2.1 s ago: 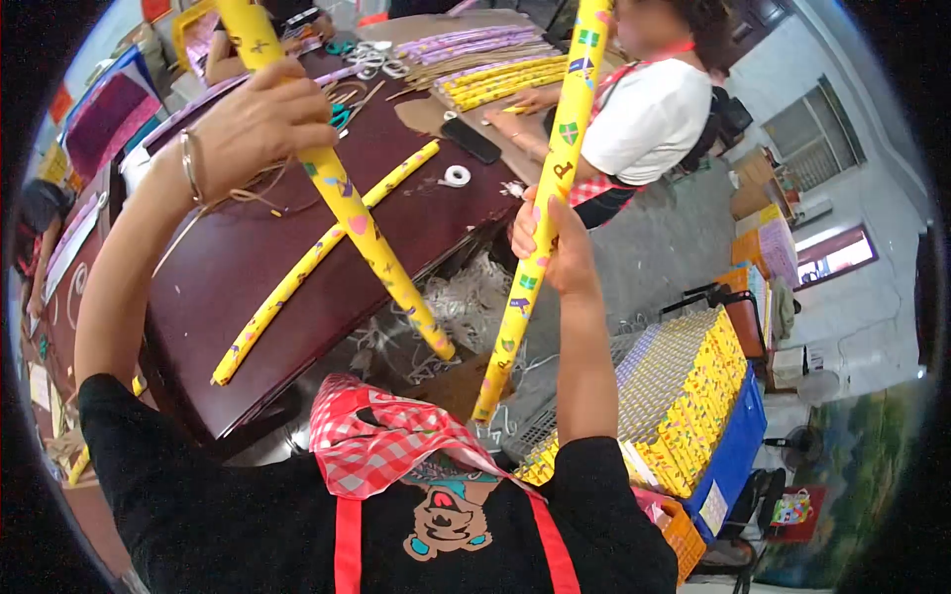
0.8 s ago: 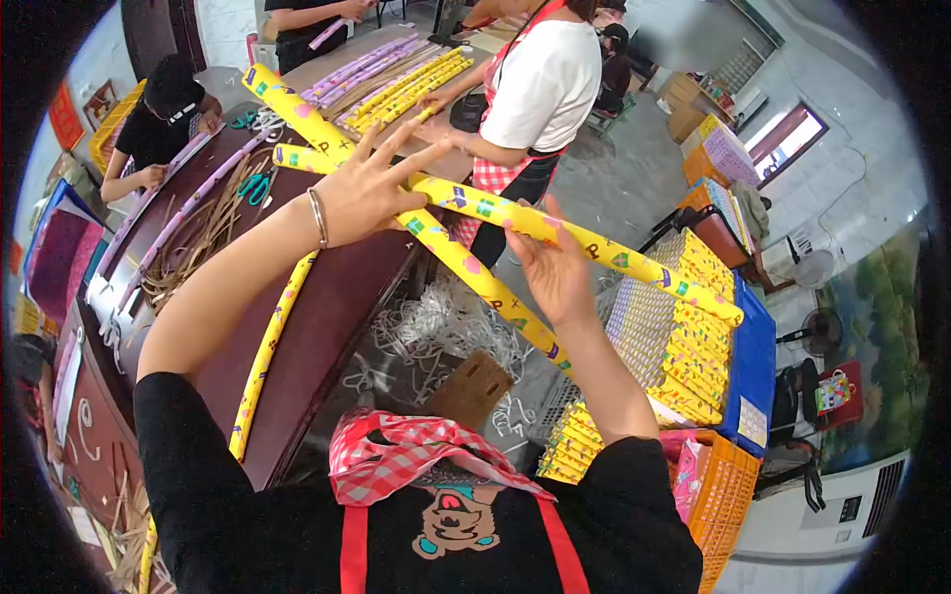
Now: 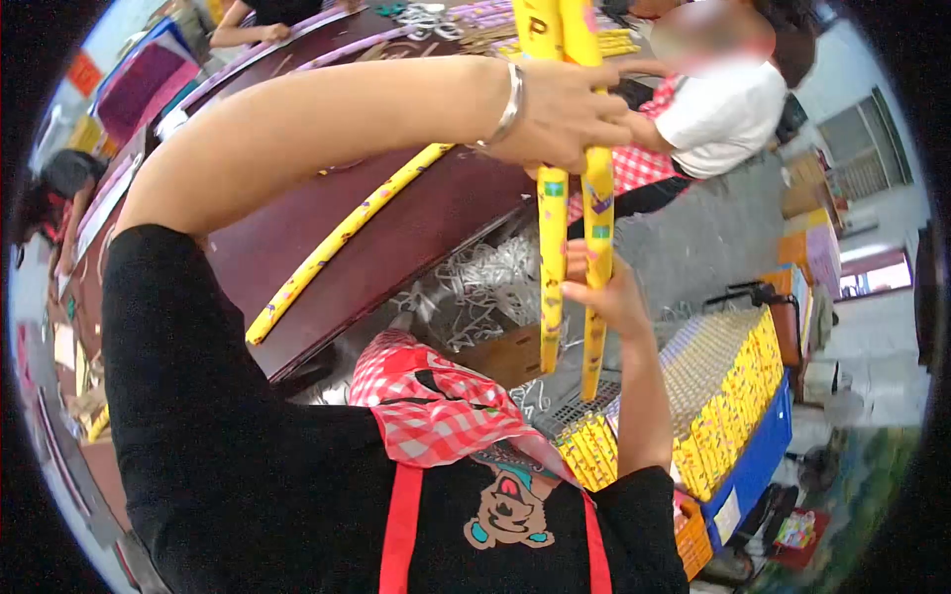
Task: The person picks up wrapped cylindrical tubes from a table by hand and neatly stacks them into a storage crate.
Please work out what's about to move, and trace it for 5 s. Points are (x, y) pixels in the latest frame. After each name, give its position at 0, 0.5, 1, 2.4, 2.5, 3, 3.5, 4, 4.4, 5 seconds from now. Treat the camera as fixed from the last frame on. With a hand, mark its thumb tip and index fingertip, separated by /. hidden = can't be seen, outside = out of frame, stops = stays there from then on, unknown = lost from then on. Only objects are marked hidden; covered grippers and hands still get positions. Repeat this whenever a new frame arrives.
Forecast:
yellow patterned wrapped tube: (551, 186) (495, 189) (599, 169) (761, 384) (762, 391) (745, 414) (719, 468) (629, 456) (576, 465) (583, 477)
yellow patterned wrapped tube: (597, 186) (532, 162) (642, 156) (762, 410) (761, 416) (734, 437) (708, 482) (616, 467) (564, 470) (574, 484)
yellow patterned wrapped tube: (357, 220) (357, 220) (361, 224) (639, 151) (649, 168) (691, 371) (652, 416) (590, 418) (572, 442) (608, 457)
left hand: (540, 160)/(558, 156) (425, 154)/(445, 137) (384, 210)/(373, 197) (582, 124)/(594, 97) (597, 143)/(610, 114) (649, 353)/(657, 337) (576, 273)/(610, 286) (438, 275)/(439, 297) (500, 341)/(496, 336) (587, 434)/(586, 429)
right hand: (565, 294)/(571, 237) (513, 285)/(514, 258) (578, 298)/(586, 273) (696, 385)/(713, 376) (693, 389)/(710, 380) (705, 421)/(717, 401) (685, 462)/(702, 440) (616, 456)/(622, 439) (573, 466)/(575, 456) (593, 495)/(592, 490)

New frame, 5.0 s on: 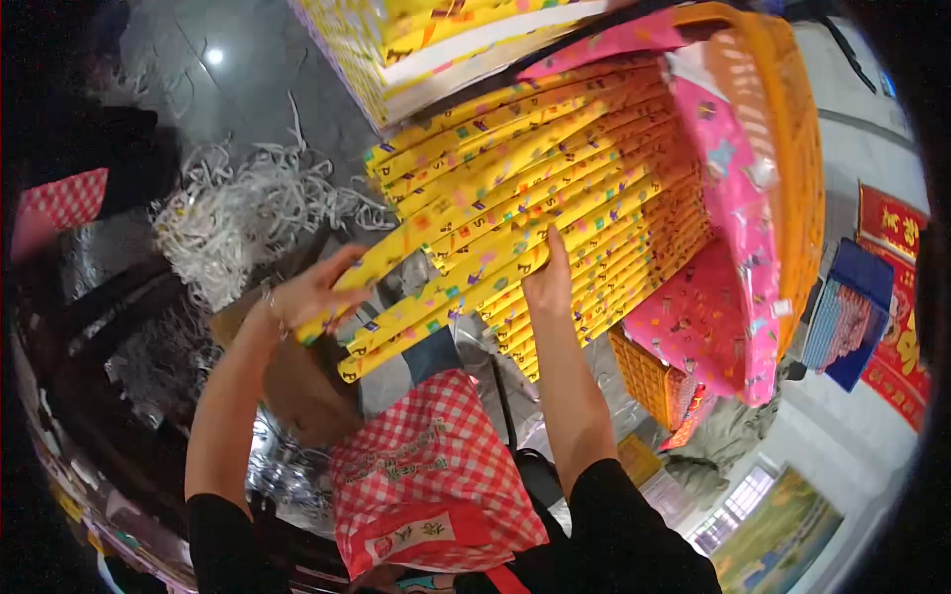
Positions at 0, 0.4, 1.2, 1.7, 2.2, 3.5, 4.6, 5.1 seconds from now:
yellow patterned wrapped tube: (498, 245) (500, 181) (528, 161) (533, 157) (515, 151) stops
yellow patterned wrapped tube: (508, 267) (511, 199) (537, 190) (538, 186) (524, 183) (531, 181) (531, 182) (516, 171)
yellow patterned wrapped tube: (453, 208) (495, 153) (517, 140) (523, 138) (522, 123) (509, 136) stops
left hand: (367, 299)/(371, 261) (451, 193)/(451, 170) (463, 187)/(474, 158) (446, 195)/(460, 164) (489, 300)/(500, 273) (410, 206)/(409, 183) (398, 202)/(402, 177) (404, 213)/(414, 193)
right hand: (552, 229)/(541, 214) (540, 157)/(530, 146) (568, 153)/(566, 155) (575, 138)/(586, 145) (571, 144)/(588, 153) (568, 155)/(583, 154) (578, 141)/(585, 149) (540, 148)/(532, 168)

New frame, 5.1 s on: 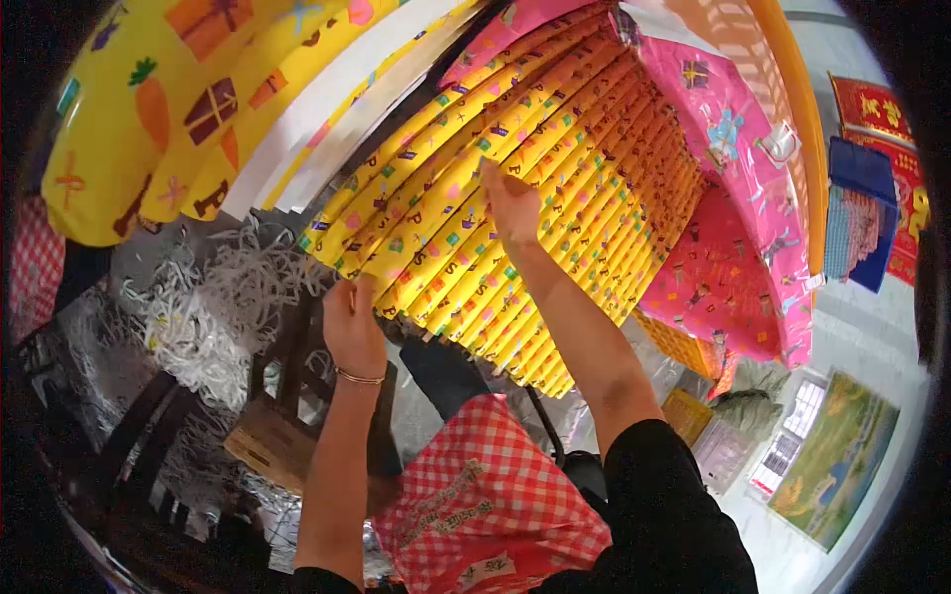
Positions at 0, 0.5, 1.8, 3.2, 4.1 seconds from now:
left hand: (359, 297)/(361, 274) (354, 291)/(345, 261) (336, 236)/(314, 222) (299, 322)/(285, 323) outside
right hand: (490, 164)/(488, 189) (474, 155)/(487, 182) (558, 103)/(568, 105) (553, 146)/(566, 124) (241, 443)/(247, 425)

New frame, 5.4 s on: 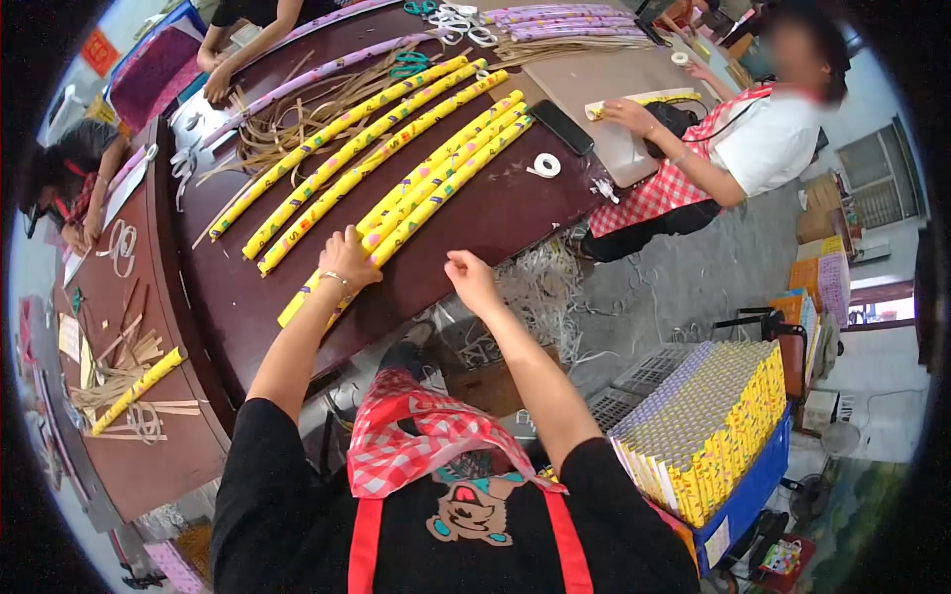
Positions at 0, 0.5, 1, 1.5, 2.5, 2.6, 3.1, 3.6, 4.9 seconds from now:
yellow patterned wrapped tube: (416, 220) (395, 233) (434, 249) (597, 250) (675, 260) (690, 272) (730, 341) (741, 385) (546, 486)
yellow patterned wrapped tube: (406, 206) (366, 200) (366, 200) (390, 194) (585, 244) (599, 248) (688, 299) (717, 318) (575, 489)
left hand: (375, 271)/(354, 228) (364, 268)/(358, 262) (326, 261)/(313, 226) (373, 222)/(360, 209) (522, 263)/(538, 285) (532, 263)/(551, 290) (623, 302)/(625, 323) (692, 330)/(708, 327) (529, 452)/(555, 441)
right hand: (449, 263)/(452, 254) (432, 215)/(439, 190) (494, 243)/(487, 227) (598, 320)/(603, 314) (634, 338)/(622, 338) (641, 345)/(630, 343) (672, 393)/(666, 391) (706, 439)/(708, 436) (564, 474)/(562, 477)

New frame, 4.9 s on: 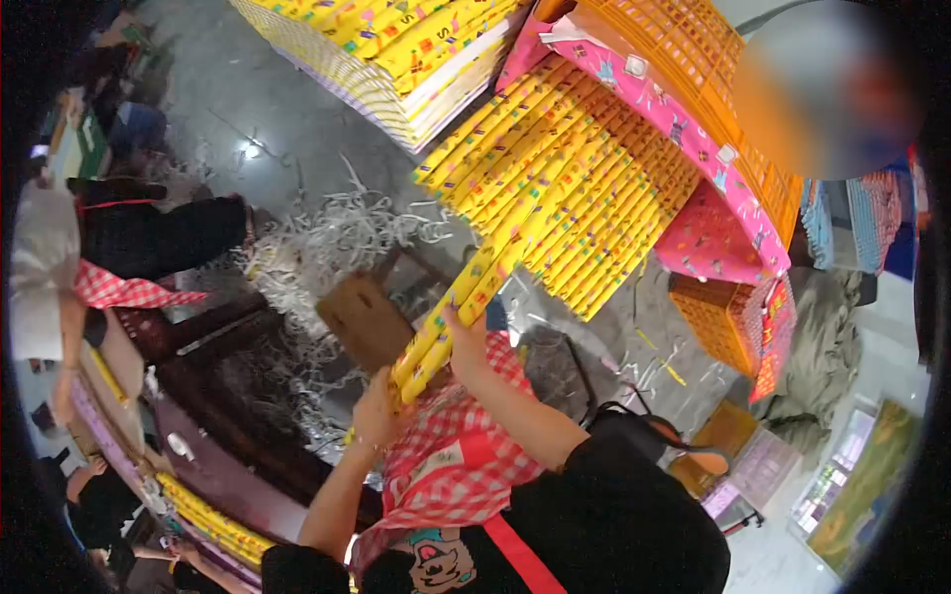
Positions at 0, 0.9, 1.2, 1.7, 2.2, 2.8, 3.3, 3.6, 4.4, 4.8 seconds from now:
yellow patterned wrapped tube: (487, 285) (553, 164) (555, 176) (537, 178) hidden hidden hidden hidden hidden hidden
yellow patterned wrapped tube: (468, 282) (535, 149) (521, 154) (521, 154) hidden hidden hidden hidden hidden hidden
yellow patterned wrapped tube: (273, 542) (273, 542) (273, 542) (273, 542) (273, 542) (273, 542) (273, 539) (276, 525) (283, 514) (173, 515)
yellow patterned wrapped tube: (271, 551) (271, 551) (271, 551) (271, 551) (271, 551) (271, 551) (269, 548) (277, 539) (284, 551) (292, 568)
left hand: (413, 402)/(389, 365) (522, 196)/(508, 169) (495, 211)/(471, 193) (475, 232)/(455, 226) (321, 441)/(312, 433) (335, 566)/(323, 578) (329, 566)/(315, 570) (335, 551)/(315, 557) (334, 564)/(321, 562) (336, 592)/(324, 579)
right hand: (445, 311)/(456, 298) (561, 130)/(568, 133) (575, 131)/(581, 127) (574, 146)/(580, 146) (484, 261)/(486, 246) unknown

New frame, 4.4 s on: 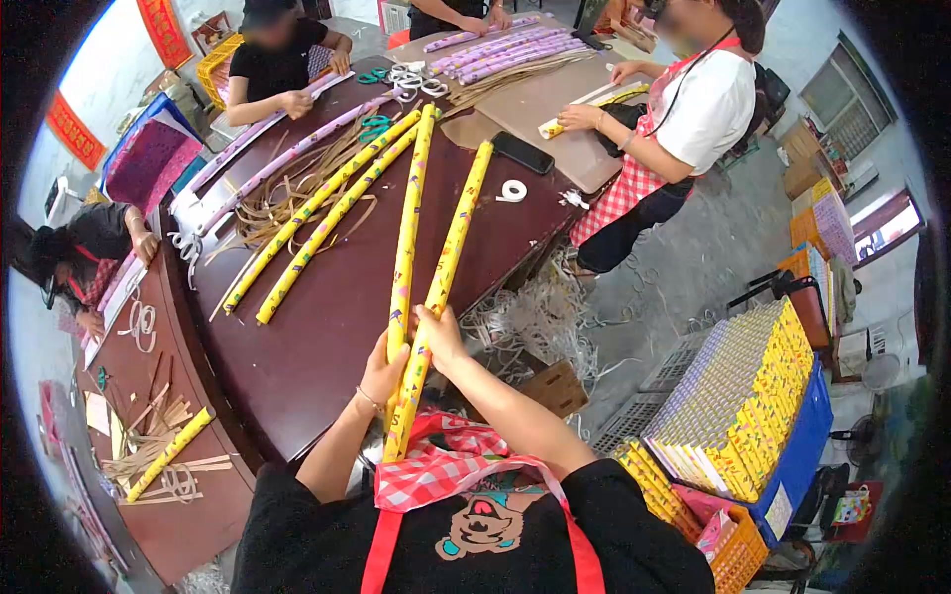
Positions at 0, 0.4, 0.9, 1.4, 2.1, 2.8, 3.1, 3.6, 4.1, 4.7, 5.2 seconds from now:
yellow patterned wrapped tube: (440, 290) (556, 212) (490, 315) (540, 291) (601, 343) (606, 352) (679, 355) (710, 392) (592, 437) (593, 517) (599, 528)
yellow patterned wrapped tube: (403, 270) (392, 276) (422, 255) (444, 239) (590, 398) (747, 447) (741, 409) (726, 434) (593, 463) (589, 526) (596, 536)
left hand: (410, 351)/(396, 323) (378, 341)/(392, 328) (377, 345)/(395, 354) (352, 364)/(417, 365) (484, 458)/(516, 413) (599, 345)/(625, 349) (673, 343)/(691, 346) (716, 377)/(741, 377) (490, 388)/(492, 379) (564, 478)/(561, 475) (581, 503)/(580, 494)
right hand: (418, 307)/(423, 305) (514, 243)/(530, 233) (599, 289)/(603, 283) (625, 271)/(632, 272) (640, 396)/(638, 389) (705, 446)/(719, 437) (670, 427)/(683, 411) (696, 413)/(711, 408) (613, 452)/(614, 455) (624, 536)/(620, 537) (623, 543)/(617, 553)

